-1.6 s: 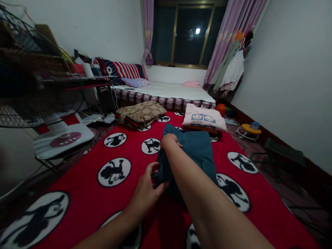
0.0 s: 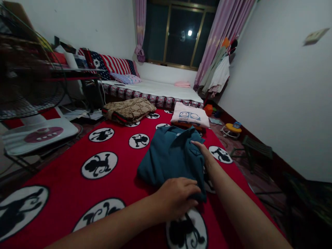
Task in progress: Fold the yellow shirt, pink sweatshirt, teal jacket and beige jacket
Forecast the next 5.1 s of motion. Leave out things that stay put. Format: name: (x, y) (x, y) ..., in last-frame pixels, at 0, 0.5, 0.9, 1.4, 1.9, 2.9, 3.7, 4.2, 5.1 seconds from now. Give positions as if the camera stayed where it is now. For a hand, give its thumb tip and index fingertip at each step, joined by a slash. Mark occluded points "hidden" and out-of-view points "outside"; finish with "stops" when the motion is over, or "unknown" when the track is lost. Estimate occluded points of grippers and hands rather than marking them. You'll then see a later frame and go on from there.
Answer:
left hand: (197, 203)/(202, 193) (152, 155)/(154, 146) (157, 162)/(161, 150) (154, 149)/(159, 146) (163, 152)/(175, 156) unknown
right hand: (191, 142)/(191, 139) (206, 138)/(207, 133) (179, 132)/(181, 139) (176, 150)/(176, 144) (171, 185)/(176, 184) (175, 161)/(169, 158) (177, 132)/(168, 129) (176, 128)/(173, 125) (187, 168)/(185, 159)

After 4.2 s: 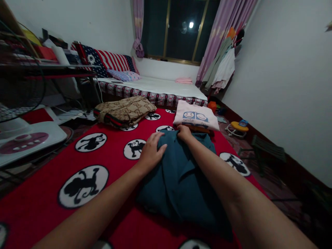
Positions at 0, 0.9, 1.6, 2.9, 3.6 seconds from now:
teal jacket: (182, 176) (186, 172) (183, 175) (188, 179) (183, 152)
left hand: (166, 145)/(166, 134) (185, 174)/(182, 157) (159, 150)/(159, 140) (164, 180)/(162, 169) (208, 210)/(211, 199)
right hand: (180, 131)/(176, 128) (197, 189)/(193, 175) (193, 161)/(190, 155) (209, 169)/(210, 162) (179, 157)/(181, 148)

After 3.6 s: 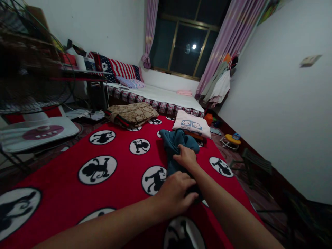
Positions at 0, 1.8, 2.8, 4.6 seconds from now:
teal jacket: (179, 149) (190, 124) (194, 122) (194, 122)
left hand: (194, 190)/(197, 184) (160, 150)/(163, 147) (155, 141)/(160, 136) (135, 117)/(133, 112)
right hand: (176, 155)/(178, 149) (202, 114)/(206, 113) (162, 148)/(160, 146) (161, 148)/(157, 149)

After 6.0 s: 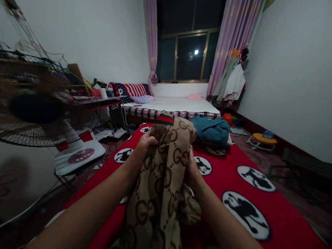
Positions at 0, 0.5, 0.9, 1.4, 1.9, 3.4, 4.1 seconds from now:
beige patterned jacket: (163, 176) (166, 178) (170, 180) (172, 181) (185, 201) (174, 186) (174, 180)
left hand: (155, 141)/(161, 131) (126, 157)/(126, 155) (155, 162)/(149, 146) unknown
right hand: (180, 153)/(185, 142) (263, 183)/(258, 173) (189, 182)/(194, 156) (205, 176)/(199, 166) (236, 159)/(233, 155) (213, 182)/(207, 175) (217, 184)/(210, 177)

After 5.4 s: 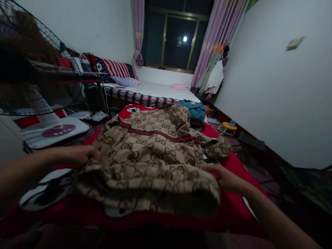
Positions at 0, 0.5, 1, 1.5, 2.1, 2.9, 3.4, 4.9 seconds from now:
beige patterned jacket: (155, 154) (157, 158) (155, 156) (161, 158) (162, 155) (159, 155) (159, 161) (156, 154)
right hand: (207, 173)/(200, 170) (195, 140)/(199, 135) (206, 140)/(210, 140) (176, 134)/(178, 130) (177, 134)/(178, 129) (162, 130)/(165, 126) (175, 155)/(175, 142) (159, 139)/(159, 135)

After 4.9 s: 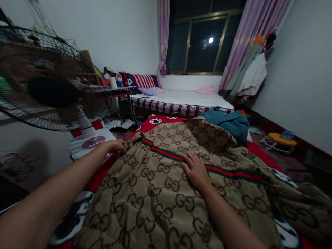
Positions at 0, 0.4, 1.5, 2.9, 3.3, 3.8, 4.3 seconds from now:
beige patterned jacket: (179, 183) (184, 189) (182, 196) (199, 171) (201, 177) (199, 188) (208, 184)
left hand: (129, 154)/(127, 151) (157, 109)/(160, 105) (135, 167)/(137, 163) (189, 162)/(183, 147) (189, 162)/(185, 150) (188, 161)/(184, 150) (185, 155)/(183, 151)
right hand: (183, 163)/(182, 156) (184, 164)/(183, 158) (190, 142)/(184, 140) (183, 125)/(183, 123) (184, 131)/(183, 129) (194, 189)/(180, 183) (181, 212)/(164, 197)

